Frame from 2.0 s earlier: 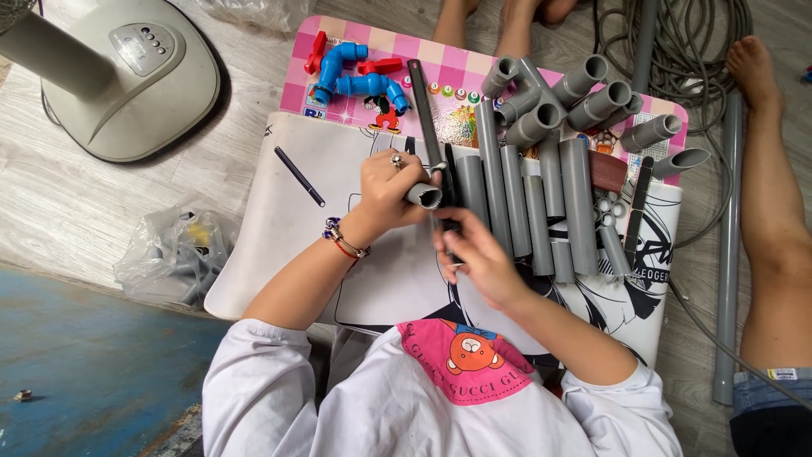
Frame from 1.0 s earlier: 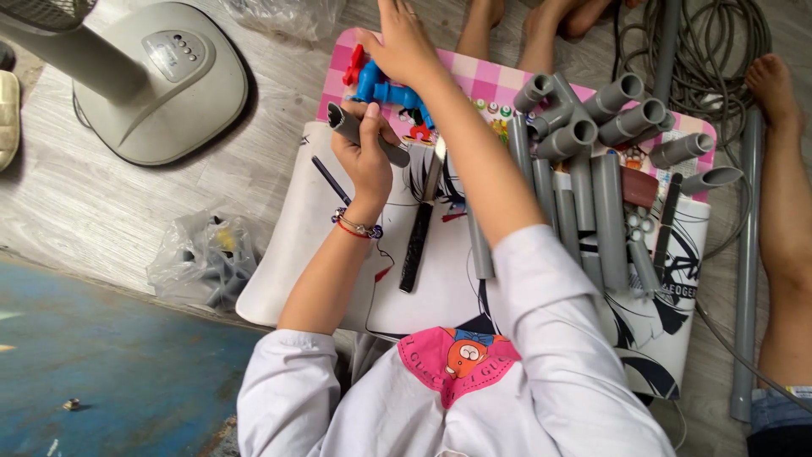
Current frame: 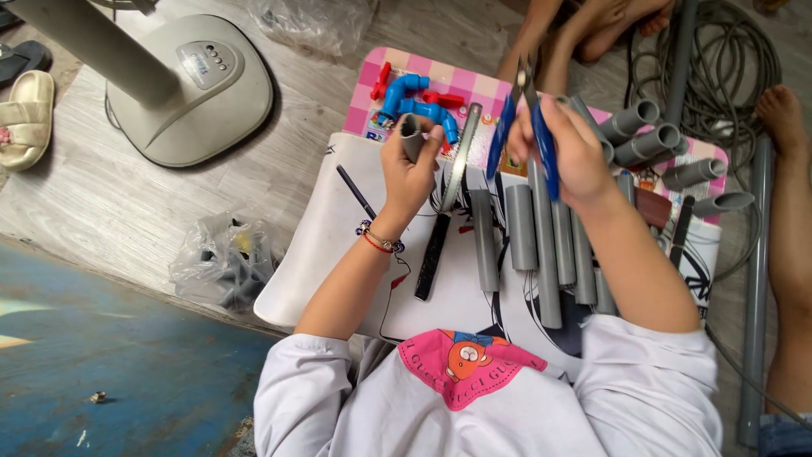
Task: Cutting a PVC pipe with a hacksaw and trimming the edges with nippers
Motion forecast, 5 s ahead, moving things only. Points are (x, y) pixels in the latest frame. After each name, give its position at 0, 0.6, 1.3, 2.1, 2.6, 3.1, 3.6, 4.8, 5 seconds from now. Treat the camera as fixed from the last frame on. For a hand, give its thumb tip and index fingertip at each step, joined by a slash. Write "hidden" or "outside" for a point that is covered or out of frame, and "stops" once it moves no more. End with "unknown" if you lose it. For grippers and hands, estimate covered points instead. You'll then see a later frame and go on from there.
gray PVC pipe with angled cut end: (412, 140) (515, 220) (524, 213) (511, 202) (511, 201) (510, 199) (508, 195) stops
blue-handled nippers: (524, 124) (541, 209) (569, 240) (562, 245) stops
left hand: (439, 134)/(438, 137) (549, 225)/(536, 226) (538, 223)/(535, 193) (530, 207)/(541, 191) (528, 204)/(539, 191) (530, 206)/(542, 191) stops
right hand: (544, 100)/(524, 134) (532, 253)/(550, 193) (555, 266)/(547, 243) (550, 269)/(542, 241) (553, 271)/(542, 245) (552, 271)/(543, 248) (553, 268)/(542, 251) (565, 263)/(544, 250) (563, 261)/(543, 258)

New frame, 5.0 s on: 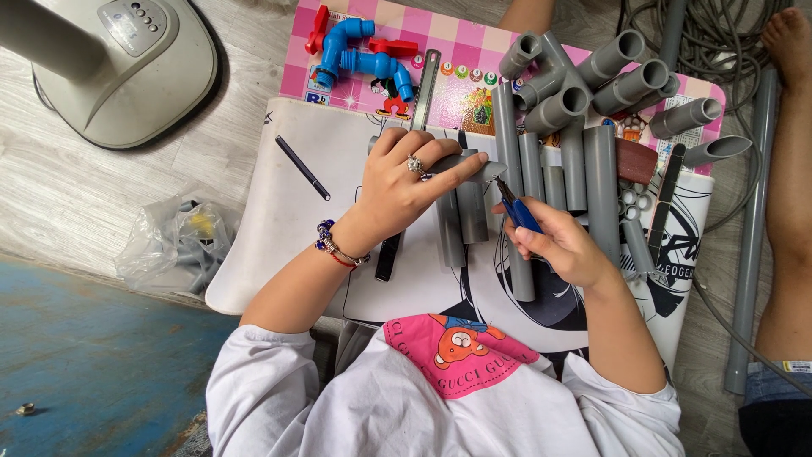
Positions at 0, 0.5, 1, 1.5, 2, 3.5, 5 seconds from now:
gray PVC pipe with angled cut end: (438, 159) (418, 167) (391, 172) (393, 176) (395, 178) (448, 175) (432, 167)
blue-handled nippers: (515, 209) (490, 224) (456, 247) (456, 246) (455, 262) (492, 233) (493, 234)
left hand: (467, 166)/(482, 155) (449, 164)/(466, 154) (414, 199)/(434, 178) (411, 197)/(437, 177) (413, 206)/(438, 187) (475, 188)/(491, 166) (455, 182)/(487, 174)
right hand: (519, 230)/(500, 227) (509, 214)/(477, 238) (475, 224)/(441, 262) (474, 225)/(442, 262) (462, 236)/(433, 269) (506, 237)/(465, 228) (503, 234)/(473, 237)

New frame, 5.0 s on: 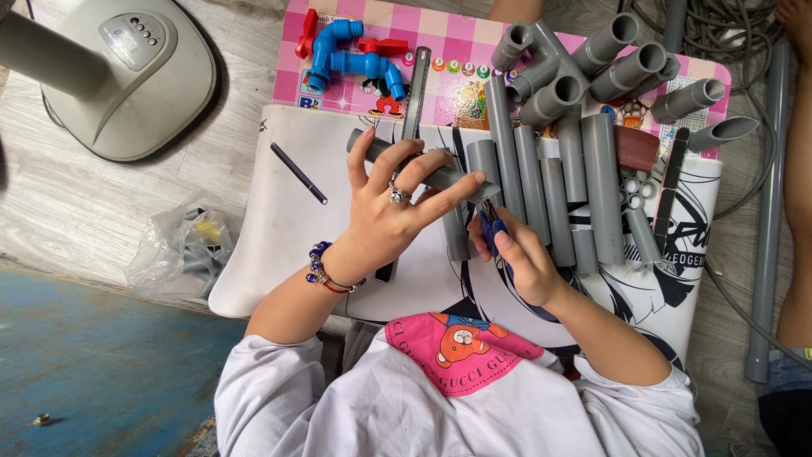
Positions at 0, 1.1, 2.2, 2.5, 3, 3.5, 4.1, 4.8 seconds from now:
gray PVC pipe with angled cut end: (422, 166) (423, 166) (425, 168) (427, 169) (375, 209) (374, 206) (377, 205) (370, 199)
blue-handled nippers: (492, 230) (495, 229) (495, 228) (498, 229) (438, 280) (429, 282) (429, 275) (423, 262)
left hand: (447, 180)/(479, 171) (451, 177)/(479, 170) (454, 178)/(478, 172) (455, 177)/(478, 171) (439, 210)/(416, 213) (419, 213)/(405, 213) (426, 205)/(412, 210) (426, 193)/(403, 201)
right hand: (502, 230)/(472, 234) (508, 229)/(475, 238) (504, 231)/(472, 236) (505, 225)/(476, 238) (446, 252)/(432, 300) (433, 254)/(422, 302) (411, 280)/(419, 299) (402, 268)/(416, 290)

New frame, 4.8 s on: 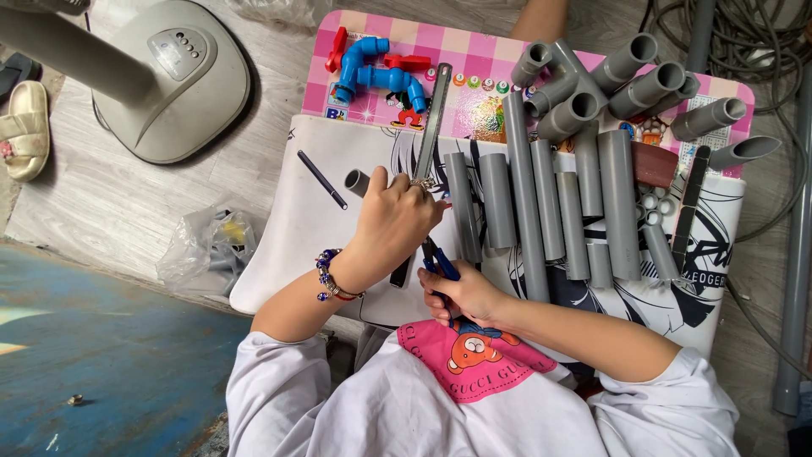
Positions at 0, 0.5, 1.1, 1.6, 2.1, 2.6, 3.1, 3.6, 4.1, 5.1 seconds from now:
gray PVC pipe with angled cut end: (390, 201) (384, 205) (405, 186) (441, 182) (449, 194) stops
blue-handled nippers: (438, 264) (441, 258) (454, 262) (509, 241) (507, 248) (508, 247) (512, 243) (518, 241) (524, 239) (526, 239)
left hand: (443, 197)/(421, 204) (442, 197)/(414, 207) (457, 183)/(430, 194) (491, 204)/(475, 176) (501, 224)/(486, 185) (503, 223)/(486, 183) (503, 219)/(486, 183) (503, 215)/(489, 180) (504, 217)/(491, 183) (500, 221)/(488, 185)
right hand: (418, 269)/(431, 292) (418, 264)/(430, 287) (447, 263)/(427, 273) (518, 249)/(480, 241) (508, 255)/(479, 246) (508, 256)/(481, 245) (508, 253)/(491, 248) (507, 246)/(499, 232) (509, 247)/(509, 225) (508, 247)/(512, 218)

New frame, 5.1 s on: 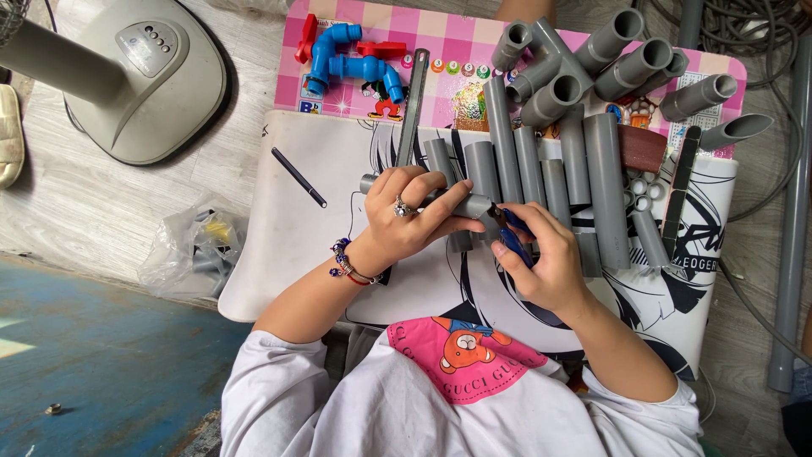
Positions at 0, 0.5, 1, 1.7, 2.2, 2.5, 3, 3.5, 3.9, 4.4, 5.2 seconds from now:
gray PVC pipe with angled cut end: (429, 197) (426, 192) (423, 191) (427, 193) (427, 192) (423, 190) (380, 246) (359, 242) (338, 201) (376, 190) (436, 134)
blue-handled nippers: (510, 234) (510, 233) (506, 232) (509, 231) (511, 232) (501, 228) (453, 278) (424, 279) (430, 265) (488, 235) (539, 202)
left hand: (481, 217)/(466, 181) (482, 210)/(470, 173) (479, 208)/(469, 169) (483, 210)/(473, 174) (481, 209)/(473, 173) (481, 205)/(468, 172) (443, 230)/(417, 224) (412, 239)/(390, 227) (395, 200)/(368, 187) (418, 195)/(407, 175) (460, 140)/(471, 124)
right hand: (492, 242)/(496, 212) (501, 240)/(494, 227) (508, 243)/(487, 237) (503, 243)/(489, 230) (503, 239)/(493, 227) (499, 236)/(488, 245) (462, 248)/(445, 290) (431, 249)/(419, 297) (429, 240)/(408, 270) (501, 211)/(456, 222) (561, 201)/(507, 186)

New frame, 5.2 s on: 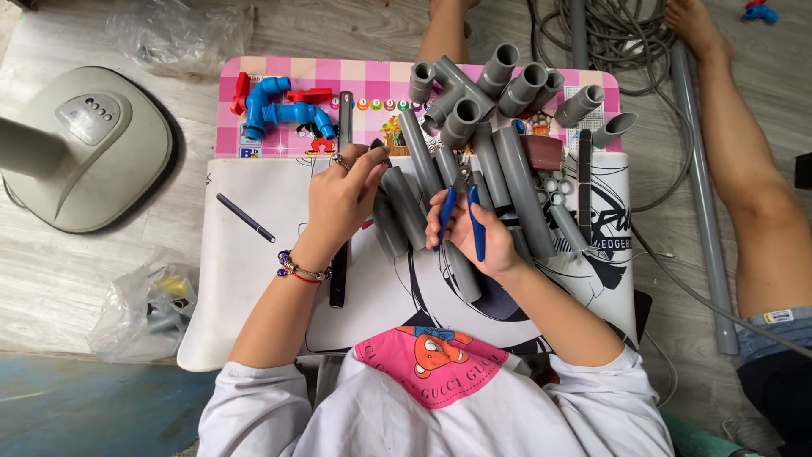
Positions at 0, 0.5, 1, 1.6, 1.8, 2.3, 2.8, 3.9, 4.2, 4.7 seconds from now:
gray PVC pipe with angled cut end: (362, 163) (198, 137) (193, 208) (182, 186) (224, 162) (339, 214) (358, 229) (348, 187) stops
blue-handled nippers: (462, 209) (698, 215) (660, 259) (687, 253) (632, 232) (454, 217) (440, 224) (431, 219) stops
left hand: (384, 165)/(390, 151) (216, 134)/(219, 111) (232, 187)/(211, 156) (223, 189)/(194, 155) (254, 158)/(241, 135) (327, 154)/(352, 154) (350, 187)/(371, 180) (392, 191)/(398, 168) stops
right hand: (479, 206)/(434, 200) (729, 214)/(703, 178) (676, 253)/(648, 236) (697, 243)/(670, 226) (663, 222)/(609, 212) (462, 215)/(431, 210) (460, 235)/(420, 208) (437, 230)/(419, 204) stops

